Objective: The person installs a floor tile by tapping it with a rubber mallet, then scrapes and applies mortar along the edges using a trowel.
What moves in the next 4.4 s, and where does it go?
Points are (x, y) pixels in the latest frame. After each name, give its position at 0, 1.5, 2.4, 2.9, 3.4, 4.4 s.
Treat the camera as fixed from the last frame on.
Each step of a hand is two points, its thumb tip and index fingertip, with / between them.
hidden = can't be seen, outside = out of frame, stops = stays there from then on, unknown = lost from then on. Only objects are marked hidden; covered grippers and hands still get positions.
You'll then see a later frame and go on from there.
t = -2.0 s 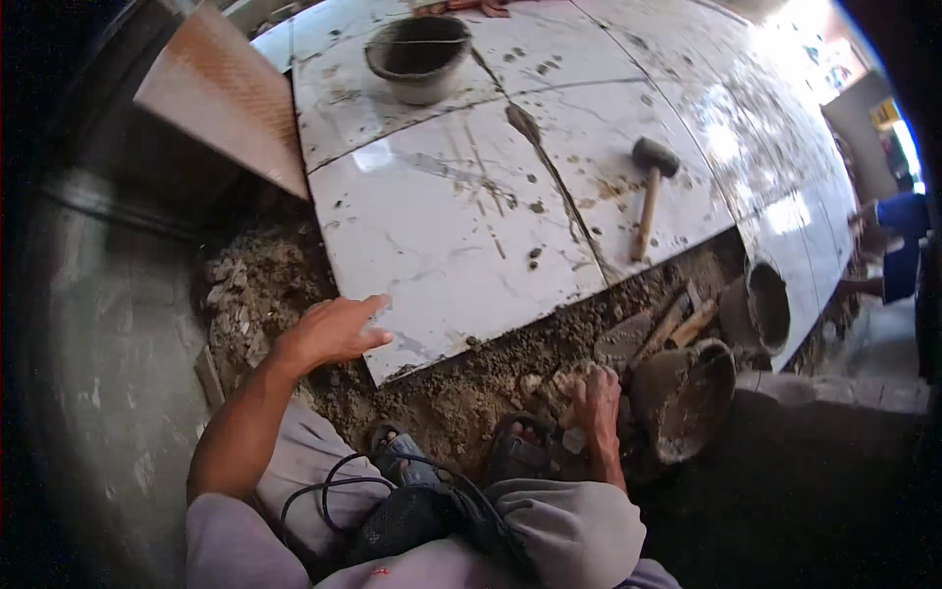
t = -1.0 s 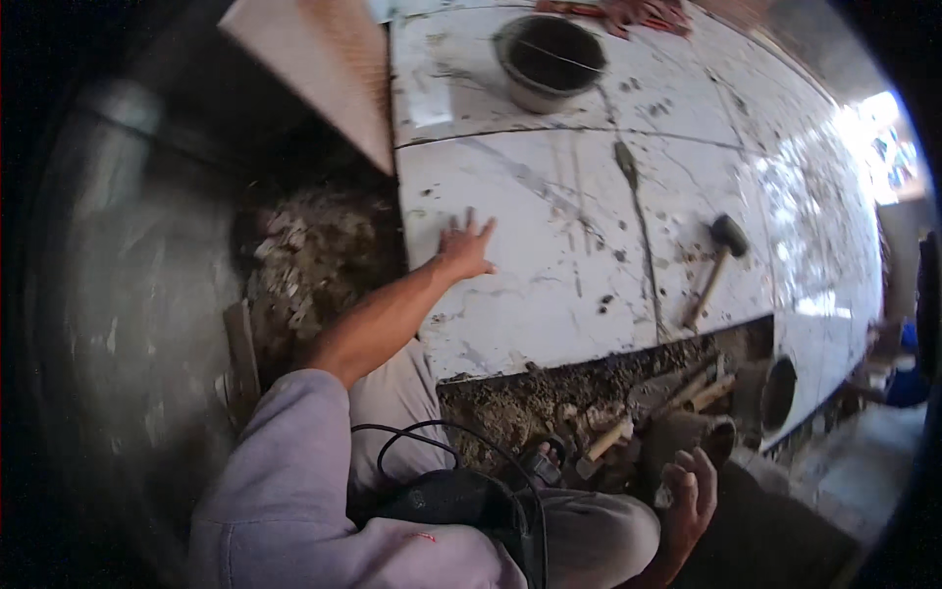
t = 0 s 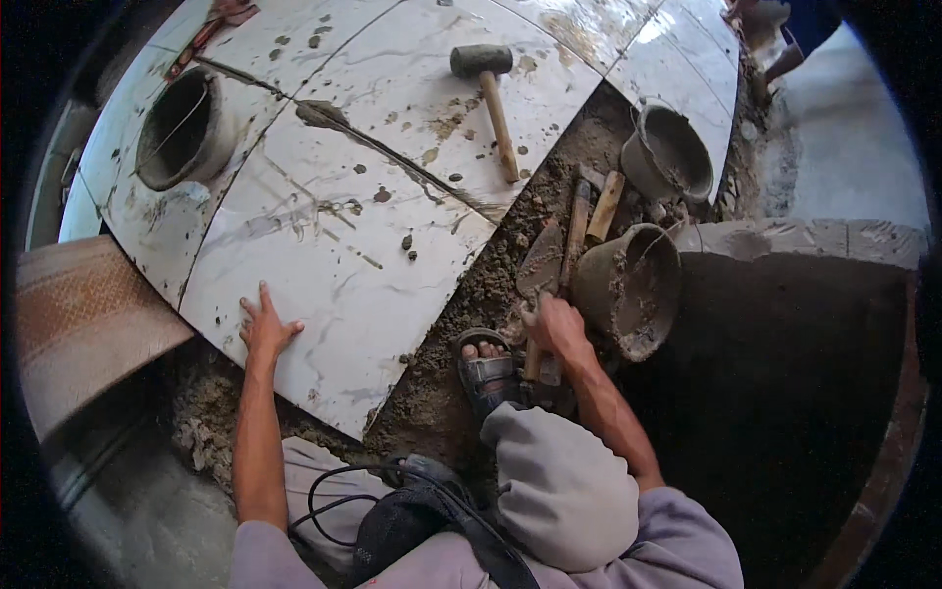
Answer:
right hand: (525, 315)/(538, 308) (276, 100)/(284, 93) (303, 99)/(305, 101) (301, 109)/(307, 106) (304, 102)/(313, 99) (306, 103)/(315, 100)

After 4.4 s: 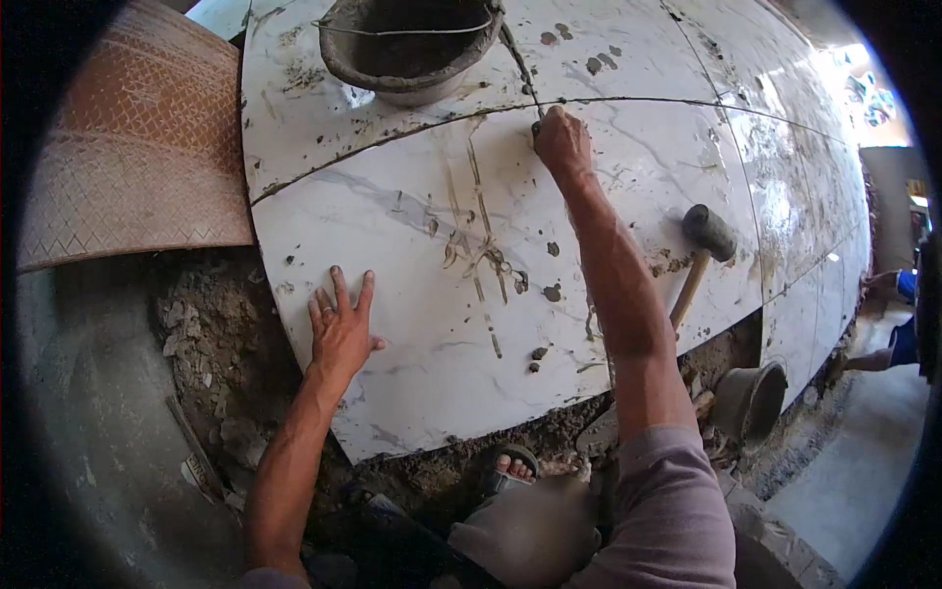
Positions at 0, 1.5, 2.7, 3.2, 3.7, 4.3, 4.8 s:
trowel with light wooden handle: (592, 443) (591, 472) (569, 173) (567, 175) (575, 178) (576, 175) (584, 168)
left hand: (380, 346)/(367, 275) (371, 329)/(361, 257) (387, 332)/(374, 263) (537, 120)/(534, 96) (544, 117)/(539, 112) (542, 117)/(536, 111) (546, 122)/(544, 118)
right hand: (545, 121)/(554, 124) (563, 502)/(578, 490) (546, 215)/(559, 212) (523, 220)/(541, 215) (530, 222)/(555, 208) (521, 225)/(546, 207) (555, 212)/(571, 208)

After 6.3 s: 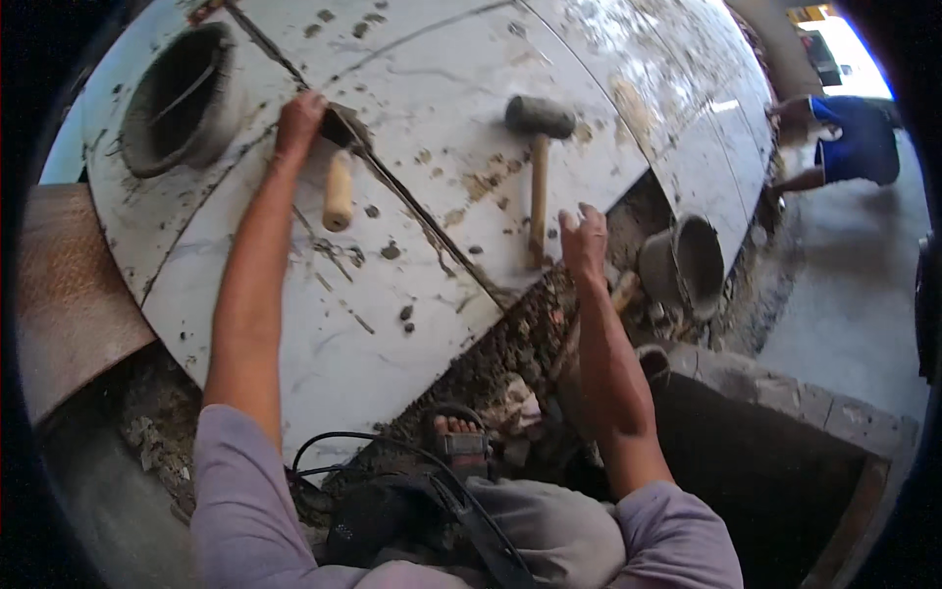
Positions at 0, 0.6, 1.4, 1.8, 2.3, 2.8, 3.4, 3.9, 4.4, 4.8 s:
hatchet with wooden handle: (568, 350) (568, 350) (336, 87) (343, 98) (335, 100) (341, 97) (341, 101) (355, 100) (454, 132) (454, 123)
left hand: (319, 98)/(315, 99) (334, 106)/(338, 106) (332, 101)/(326, 106) (333, 102)/(327, 108) (331, 106)/(321, 107) (327, 104)/(323, 107) (329, 106)/(322, 109) (314, 117)/(308, 113) (255, 292)/(219, 254) (264, 298)/(226, 253)
right hand: (560, 210)/(575, 204) (582, 280)/(601, 273) (370, 107)/(374, 89) (370, 114)/(371, 100) (364, 115)/(367, 102) (360, 115)/(367, 104) (367, 120)/(370, 110) (374, 122)/(380, 108) (434, 131)/(452, 119) (439, 106)/(447, 92)

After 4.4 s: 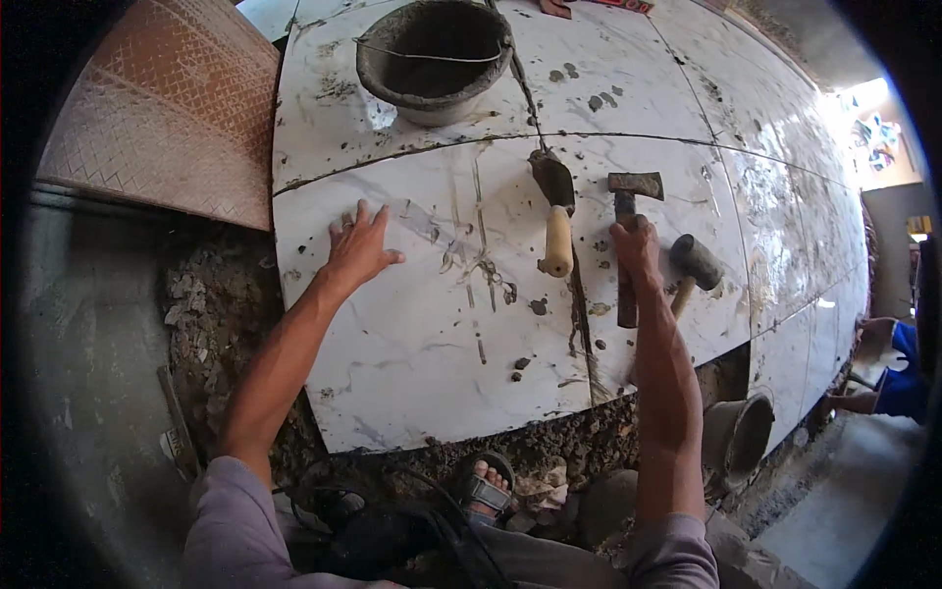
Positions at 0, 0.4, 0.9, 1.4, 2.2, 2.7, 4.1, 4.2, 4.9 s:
left hand: (395, 260)/(382, 206) (397, 270)/(387, 209) (401, 272)/(387, 214) (412, 266)/(398, 208) (395, 256)/(385, 207) (394, 254)/(386, 206) (376, 250)/(370, 204) (372, 249)/(366, 203) (375, 257)/(369, 209)
right hand: (613, 226)/(629, 223) (627, 207)/(637, 199) (582, 147)/(571, 136) (610, 317)/(607, 310) (500, 550)/(502, 546) (479, 570)/(483, 562) (559, 416)/(563, 407) (529, 414)/(532, 406) (566, 440)/(574, 442)

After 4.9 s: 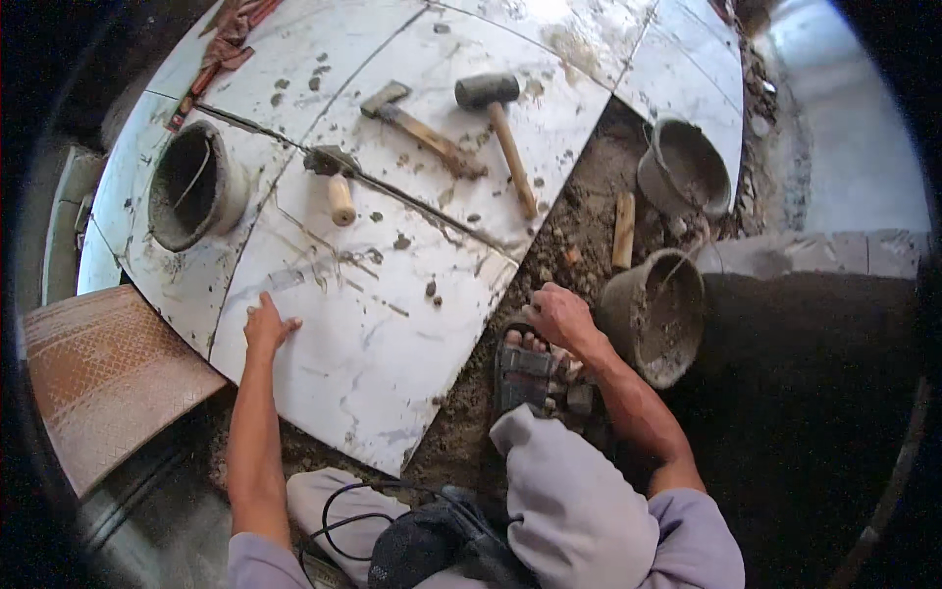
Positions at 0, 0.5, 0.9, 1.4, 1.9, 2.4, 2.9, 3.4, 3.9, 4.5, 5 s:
left hand: (297, 324)/(265, 302) (297, 329)/(262, 302) (281, 280)/(261, 278) (309, 146)/(298, 121) (318, 151)/(305, 120) (325, 152)/(310, 124) (319, 140)/(304, 117) (342, 285)/(341, 274) (495, 260)/(498, 243) (497, 238)/(495, 223) (510, 273)/(511, 249)
right hand: (533, 306)/(541, 302) (554, 130)/(555, 125) (551, 85)/(551, 78) (459, 22)/(460, 17) outside outside (434, 131)/(434, 130) (503, 236)/(506, 233) (507, 244)/(510, 246) (499, 235)/(493, 221) (360, 194)/(368, 199)

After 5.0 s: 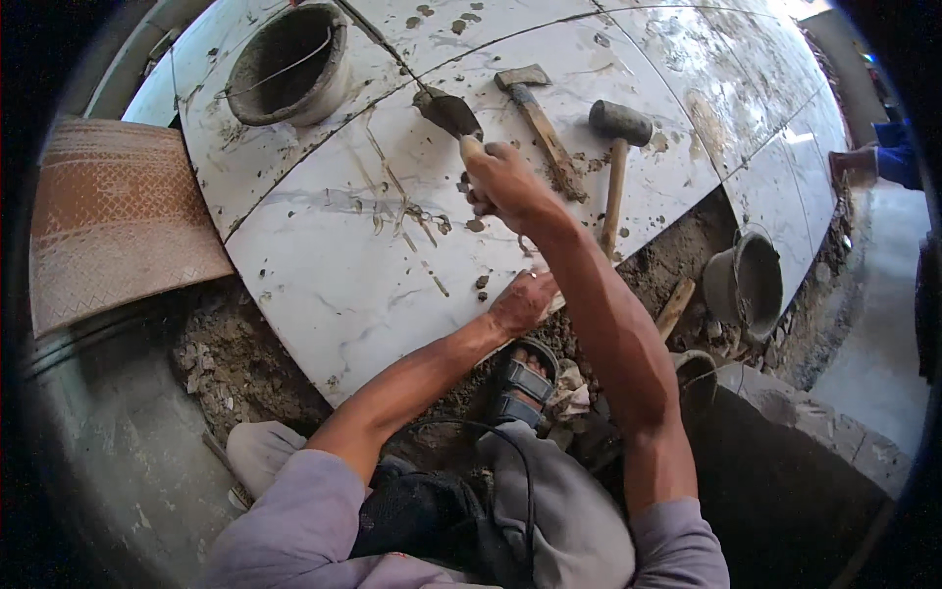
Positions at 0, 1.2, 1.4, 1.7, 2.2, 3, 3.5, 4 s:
trowel with light wooden handle: (465, 133) (587, 318) (566, 321) (566, 321) (569, 323) (539, 287) (556, 285) (547, 298)
left hand: (560, 302)/(573, 280) (534, 239)/(533, 229) (550, 228)/(548, 221) (552, 244)/(554, 237) (540, 253)/(539, 249) (528, 307)/(527, 290) (567, 337)/(541, 262) (517, 317)/(509, 264)
right hand: (470, 162)/(472, 169) (568, 375)/(584, 341) (537, 385)/(570, 341) (533, 389)/(570, 343) (543, 384)/(575, 339) (537, 328)/(567, 279) (570, 339)/(578, 321) (585, 290)/(590, 281)

